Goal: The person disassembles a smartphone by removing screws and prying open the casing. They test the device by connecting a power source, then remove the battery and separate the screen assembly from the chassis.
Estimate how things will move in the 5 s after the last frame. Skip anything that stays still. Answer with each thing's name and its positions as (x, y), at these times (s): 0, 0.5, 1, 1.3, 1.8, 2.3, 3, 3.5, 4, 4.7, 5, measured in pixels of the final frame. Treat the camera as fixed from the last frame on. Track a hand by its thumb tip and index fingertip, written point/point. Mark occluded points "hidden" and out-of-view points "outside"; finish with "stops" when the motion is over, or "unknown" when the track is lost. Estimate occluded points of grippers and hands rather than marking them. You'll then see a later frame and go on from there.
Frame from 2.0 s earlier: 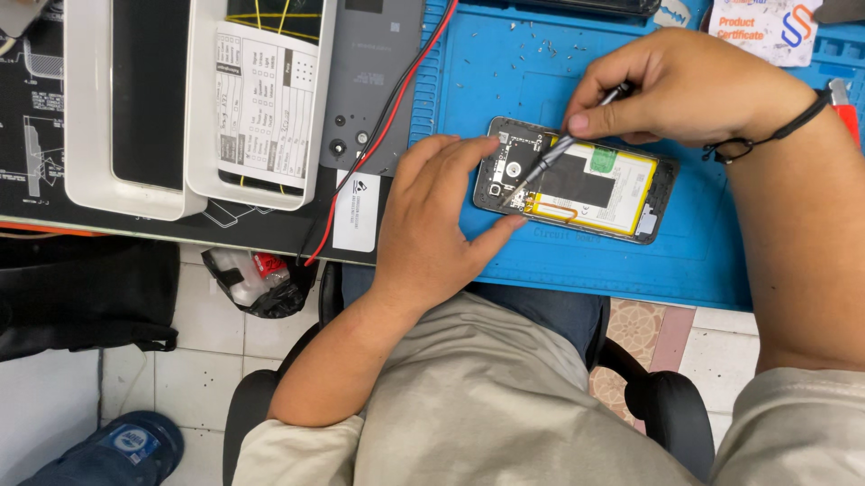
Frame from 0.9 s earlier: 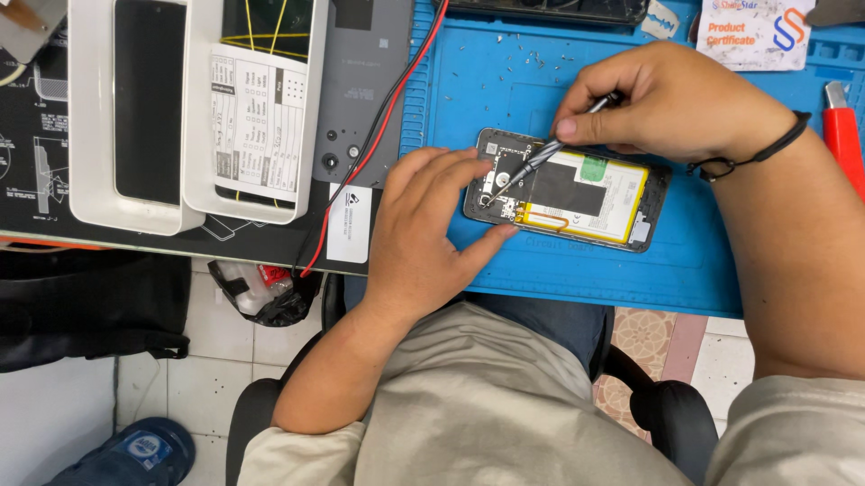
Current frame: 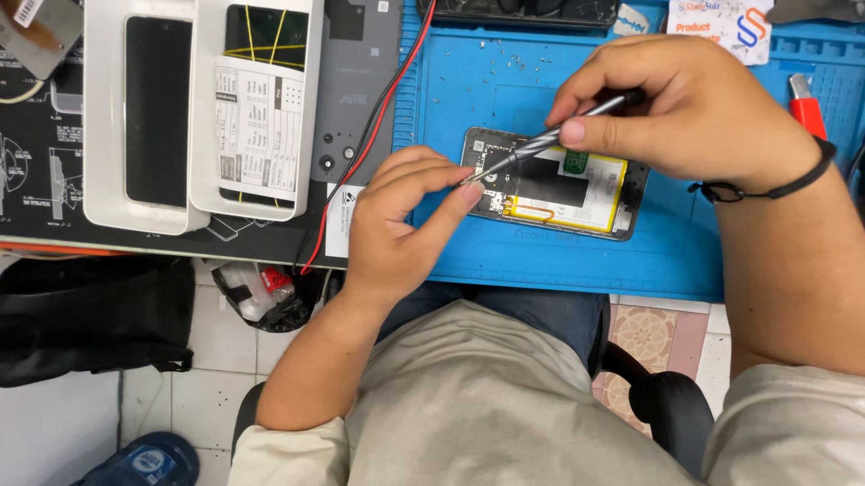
smartphone with exposed battery: (551, 184) (551, 184) (551, 184) (551, 184) (553, 177) (556, 182) (480, 122) (485, 130) (491, 133) (477, 125) (477, 130)
silver precision screwdriver: (547, 138) (709, 116) (734, 154) (708, 158) (741, 161) stops
left hand: (477, 193)/(467, 176) (491, 69)/(476, 63) unknown
right hand: (568, 140)/(558, 120) (716, 113)/(728, 101) (741, 186)/(749, 175) (708, 206)/(725, 184) (566, 247)/(588, 134) (564, 250)/(598, 139) (548, 234)/(539, 198) (532, 247)/(529, 220) (530, 252)/(532, 227) (644, 164)/(665, 154) (643, 188)/(663, 169)

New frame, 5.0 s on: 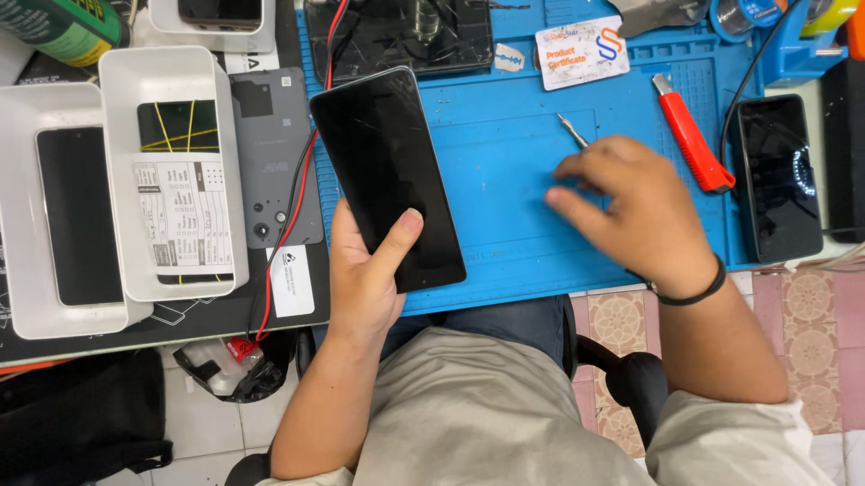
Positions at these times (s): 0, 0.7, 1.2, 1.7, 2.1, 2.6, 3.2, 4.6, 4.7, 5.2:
SIM ejector pin: hidden hidden hidden hidden (477, 248) (470, 247) (499, 221) (522, 83) stops
right hand: (553, 195)/(565, 175) (726, 10)/outside outside (591, 148)/(583, 133) (491, 246)/(490, 230) (483, 241)/(486, 232) (515, 217)/(518, 207) (477, 235)/(471, 215) (482, 234)/(472, 215) (494, 219)/(470, 214)

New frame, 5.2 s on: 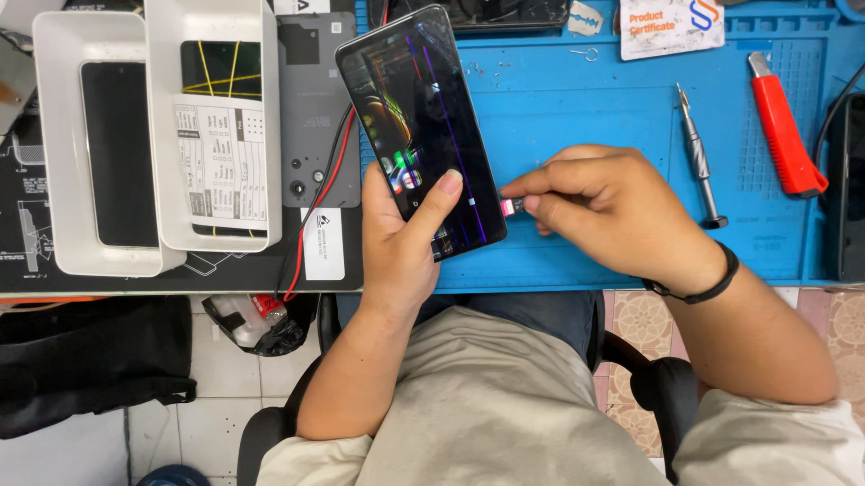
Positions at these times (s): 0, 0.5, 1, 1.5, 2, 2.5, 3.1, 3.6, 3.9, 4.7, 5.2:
smartphone with exposed battery: (422, 132) (414, 134) (410, 136) (411, 134) (433, 147) (440, 149) (448, 149) (454, 149) (452, 150) (488, 172) (505, 170)
SIM tray with cards: (515, 205) (557, 94) (510, 52) stops
left hand: (450, 179)/(427, 152) (444, 181)/(419, 147) (442, 181)/(415, 145) (440, 179)/(416, 147) (467, 199)/(440, 151) (476, 205)/(445, 156) (479, 204)/(448, 161) (483, 207)/(452, 161) (484, 208)/(452, 160) (502, 237)/(475, 180) (493, 243)/(485, 186)
right hand: (534, 202)/(509, 193) (579, 94)/(567, 84) (529, 47)/(554, 34) (525, 113)/(527, 101) (516, 240)/(507, 220) (513, 243)/(513, 227) (512, 244)/(515, 225) (513, 241)/(517, 228) (514, 236)/(517, 224) (542, 218)/(552, 112) (564, 197)/(588, 47)

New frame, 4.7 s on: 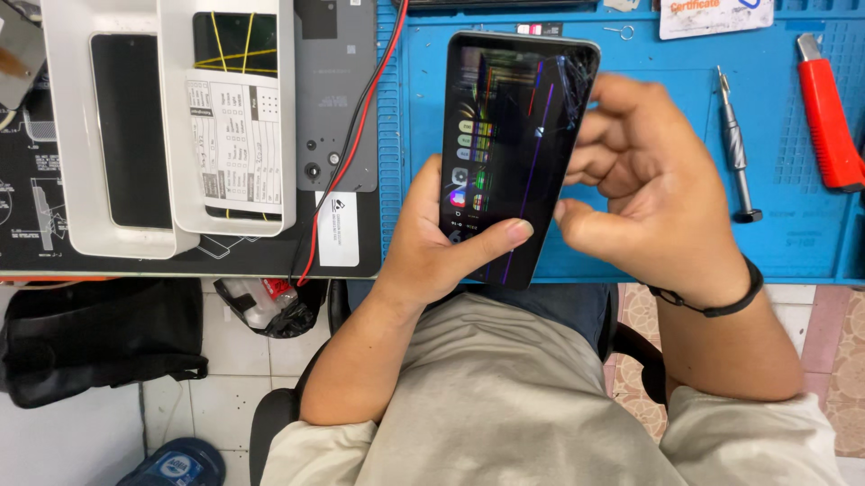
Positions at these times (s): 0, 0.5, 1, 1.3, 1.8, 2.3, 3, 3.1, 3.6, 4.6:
smartphone with exposed battery: (511, 159) (529, 158) (547, 155) (555, 158) (571, 172) (578, 188) (534, 194) (542, 194) (562, 118) (464, 128)
left hand: (523, 229)/(495, 167) (512, 234)/(505, 174) (511, 220)/(514, 155) (567, 216)/(490, 90) (588, 235)/(521, 80) (563, 244)/(560, 108) (527, 241)/(606, 115) (525, 240)/(607, 101) (508, 190)/(379, 71) (543, 190)/(402, 50)
right hand: (566, 209)/(584, 95) (592, 189)/(629, 24) (601, 193)/(643, 31) (601, 195)/(659, 69) (635, 197)/(677, 148) (666, 238)/(681, 187) (645, 252)/(619, 150) (645, 253)/(617, 145) (665, 216)/(716, 152) (566, 258)/(576, 226)

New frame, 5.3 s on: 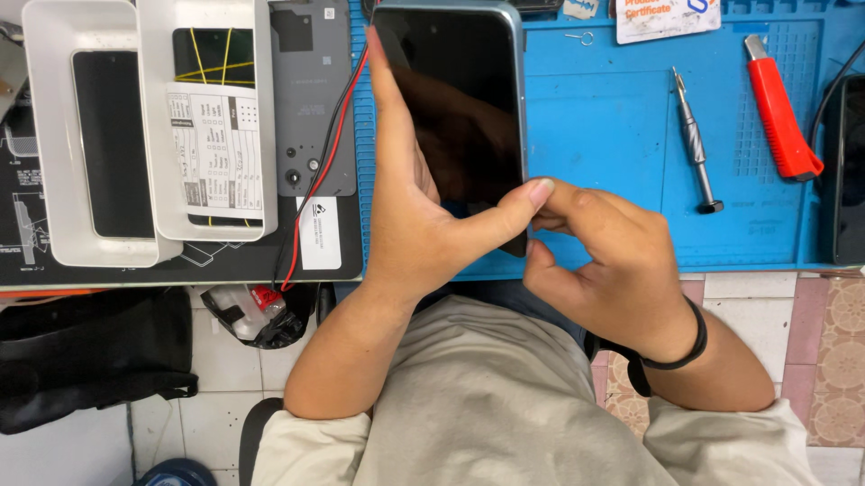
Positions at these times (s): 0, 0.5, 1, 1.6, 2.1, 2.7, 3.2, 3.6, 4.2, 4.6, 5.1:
smartphone with exposed battery: (459, 124) (495, 135) (508, 135) (537, 147) (548, 157) (548, 165) (533, 180) (522, 162) (512, 163) (536, 133) (515, 153)
left hand: (528, 188)/(381, 41) (533, 177)/(421, 36) (540, 180)/(433, 36) (560, 219)/(482, 51) (555, 223)/(533, 51) (529, 217)/(575, 78) (508, 203)/(597, 76) (509, 151)/(606, 122) (514, 149)/(622, 157) (510, 195)/(527, 2) (535, 188)/(500, 83)
right hand: (535, 242)/(532, 189) (538, 217)/(551, 179) (544, 204)/(562, 177) (585, 182)/(639, 101) (632, 180)/(659, 150) (636, 195)/(647, 167) (627, 193)/(628, 164) (630, 181)/(617, 155) (616, 199)/(594, 173) (639, 145)/(645, 87) (484, 239)/(536, 127)

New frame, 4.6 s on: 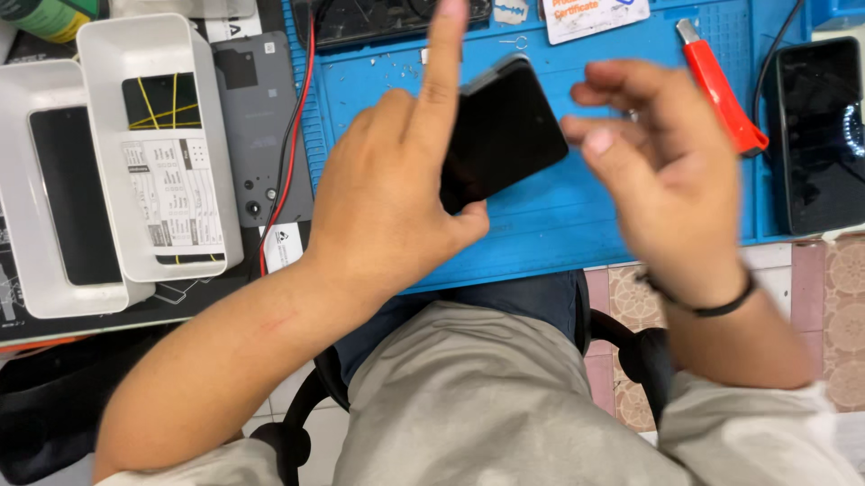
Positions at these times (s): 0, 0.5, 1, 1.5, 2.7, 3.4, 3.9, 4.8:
smartphone with exposed battery: (480, 146) (466, 165) (441, 185) (491, 194) (516, 191) (514, 194) (509, 194) (522, 189)
light blue phone frame: hidden hidden (425, 204) (428, 212) (461, 198) (459, 196) (461, 193) (429, 205)
left hand: (468, 206)/(444, 22) (484, 202)/(441, 98) (450, 254)/(422, 158) (439, 251)/(418, 166) (467, 237)/(444, 182) (465, 240)/(447, 193) (464, 236)/(449, 191) (451, 258)/(419, 182)
right hand: (585, 147)/(587, 86) (448, 253)/(488, 135) (453, 288)/(470, 159) (514, 248)/(472, 195) (521, 249)/(557, 191) (536, 211)/(554, 168) (501, 183)/(487, 156) (495, 255)/(490, 219)

